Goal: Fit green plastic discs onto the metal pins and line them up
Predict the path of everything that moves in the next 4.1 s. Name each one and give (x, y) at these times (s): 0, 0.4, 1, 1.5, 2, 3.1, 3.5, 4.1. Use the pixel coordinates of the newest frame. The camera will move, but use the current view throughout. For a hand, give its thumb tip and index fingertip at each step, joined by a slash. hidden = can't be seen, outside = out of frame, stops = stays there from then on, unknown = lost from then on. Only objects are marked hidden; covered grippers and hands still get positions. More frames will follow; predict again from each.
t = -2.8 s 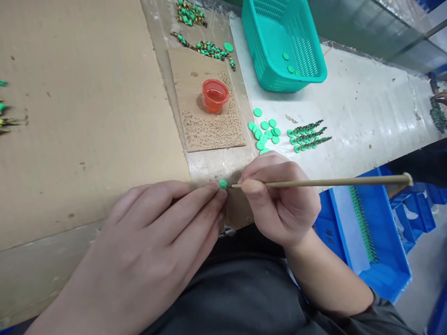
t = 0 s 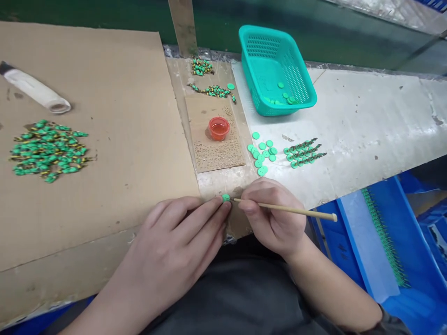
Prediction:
wooden stick with metal tip: (285, 208) (282, 206) (316, 191) (281, 230) (253, 231) (280, 258) (300, 252) (283, 200)
green and gold pin piece: hidden hidden hidden hidden hidden (175, 275) (240, 255) (231, 207)
left hand: (218, 226)/(228, 211) (219, 226)/(232, 211) (218, 224)/(232, 208) (217, 227)/(229, 223) outside unknown
right hand: (239, 206)/(241, 213) (237, 205)/(240, 214) (272, 188)/(267, 195) (248, 207)/(237, 210) (228, 221)/(228, 225) (201, 290)/(211, 261) (232, 300)/(251, 248) (279, 202)/(271, 200)

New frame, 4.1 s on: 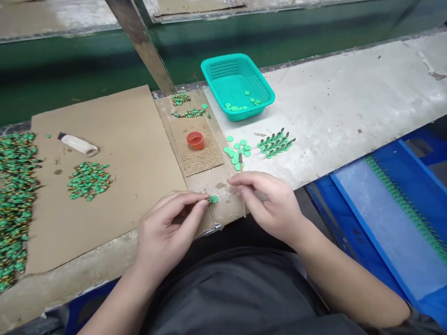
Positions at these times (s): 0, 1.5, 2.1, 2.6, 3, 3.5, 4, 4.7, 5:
wooden stick with metal tip: (242, 184) (243, 184) (235, 182) (224, 187) (239, 177) (235, 177) (224, 178) (265, 176) (260, 190)
green plastic disc: (214, 198) (217, 195) (216, 197) (216, 197) (216, 196) (217, 196) (216, 199) (214, 203) (208, 226)
green and gold pin piece: (209, 199) (215, 199) (216, 199) (215, 199) (214, 199) (216, 198) (215, 199) (211, 202) (198, 219)
left hand: (204, 200)/(207, 201) (213, 199)/(213, 200) (212, 199)/(214, 199) (213, 200)/(215, 199) (213, 203)/(214, 197) (213, 200)/(215, 197) (212, 200)/(213, 200) (208, 197)/(211, 198) (197, 203)/(202, 213)
right hand: (240, 186)/(230, 185) (222, 197)/(228, 196) (212, 198)/(216, 195) (214, 193)/(200, 190) (223, 188)/(223, 187) (211, 194)/(220, 197) (209, 194)/(209, 195) (243, 176)/(250, 188) (242, 190)/(248, 203)

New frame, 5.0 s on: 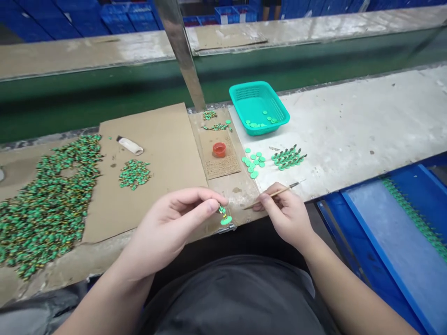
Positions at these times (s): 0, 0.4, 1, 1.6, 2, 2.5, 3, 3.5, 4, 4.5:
wooden stick with metal tip: (272, 195) (269, 197) (263, 186) (251, 186) (253, 184) (232, 213) (265, 189) (260, 192) (259, 192) (247, 188)
green plastic disc: (226, 221) (229, 213) (234, 201) (235, 202) (236, 202) (237, 201) (238, 200) (236, 204) hidden hidden
green and gold pin piece: (222, 211) (225, 205) (231, 201) hidden hidden hidden (235, 202) hidden hidden hidden
left hand: (223, 197)/(225, 207) (223, 195)/(227, 204) (230, 205)/(234, 197) (230, 202)/(232, 203) (230, 202)/(234, 203) (229, 202)/(230, 206) (231, 203)/(233, 204) (231, 203)/(233, 205) (231, 203)/(233, 204) (235, 203)/(232, 201)
right hand: (257, 194)/(261, 206) (256, 194)/(257, 205) (242, 198)/(245, 206) (231, 197)/(236, 206) (232, 196)/(239, 206) (228, 201)/(233, 212) (237, 198)/(244, 209) (234, 201)/(241, 210) (233, 200)/(240, 210) (235, 195)/(238, 205)

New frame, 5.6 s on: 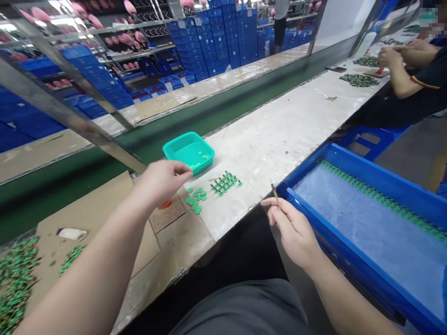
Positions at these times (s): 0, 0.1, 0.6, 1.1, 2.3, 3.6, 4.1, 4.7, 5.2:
wooden stick with metal tip: (276, 195) (267, 197) (250, 247) (201, 226) (156, 190) (170, 218) (179, 222) (179, 229) (179, 240)
green plastic disc: hidden hidden hidden (174, 253) (175, 249) (177, 247) (178, 247) (180, 246) (183, 246)
left hand: (194, 173)/(192, 172) (193, 185)/(187, 180) (182, 227)/(183, 230) (168, 257)/(176, 253) (169, 275)/(180, 256) (173, 274)/(180, 258) (173, 273)/(181, 258) (172, 274)/(183, 260) (176, 277)/(187, 265)
right hand: (270, 206)/(259, 208) (267, 205)/(255, 206) (246, 237)/(227, 223) (187, 224)/(191, 234) (142, 201)/(154, 208) (162, 225)/(161, 229) (168, 225)/(166, 233) (171, 234)/(168, 241) (172, 245)/(166, 252)

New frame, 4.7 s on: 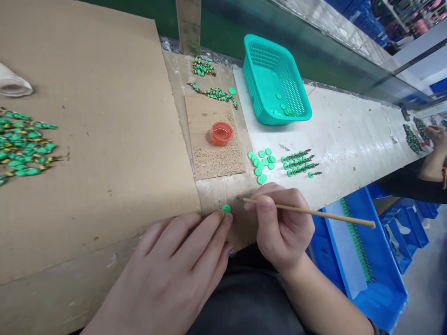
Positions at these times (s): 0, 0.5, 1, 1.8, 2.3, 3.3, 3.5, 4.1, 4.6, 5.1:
wooden stick with metal tip: (309, 211) (304, 229) (300, 231) (303, 226) (298, 223) (321, 212) (324, 231) (287, 182) (255, 87) (261, 84)
green plastic disc: (226, 208) (226, 208) (227, 208) (228, 208) (228, 207) (227, 208) (227, 208) (232, 218) (230, 214) (230, 214)
left hand: (218, 247)/(227, 229) (219, 251)/(228, 237) (220, 253)/(228, 238) (218, 251)/(227, 237) (218, 252)/(227, 236) (222, 245)/(228, 224) (224, 242)/(234, 220) (225, 243)/(235, 227) stops
right hand: (259, 200)/(255, 210) (251, 215)/(249, 225) (249, 215)/(246, 226) (250, 215)/(250, 230) (247, 213)/(248, 228) (284, 203)/(275, 211) (285, 212)/(271, 214) (280, 178)/(265, 184) (220, 91)/(238, 122) (223, 82)/(240, 124)

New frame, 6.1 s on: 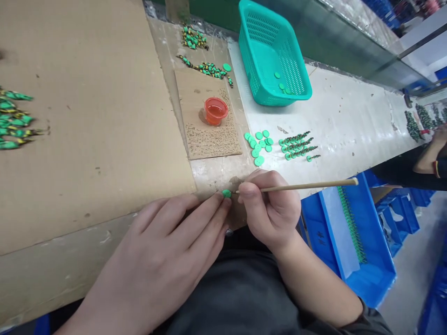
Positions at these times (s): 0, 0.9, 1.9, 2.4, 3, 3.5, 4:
wooden stick with metal tip: (296, 187) (287, 33) (250, 43) (315, 134) (289, 186) (287, 186) (277, 182)
right hand: (239, 188)/(241, 202) (223, 59)/(238, 101) (208, 59)/(233, 100) (257, 136)/(255, 162) (232, 191)/(239, 208) (232, 189)/(238, 205) (232, 185)/(237, 203)

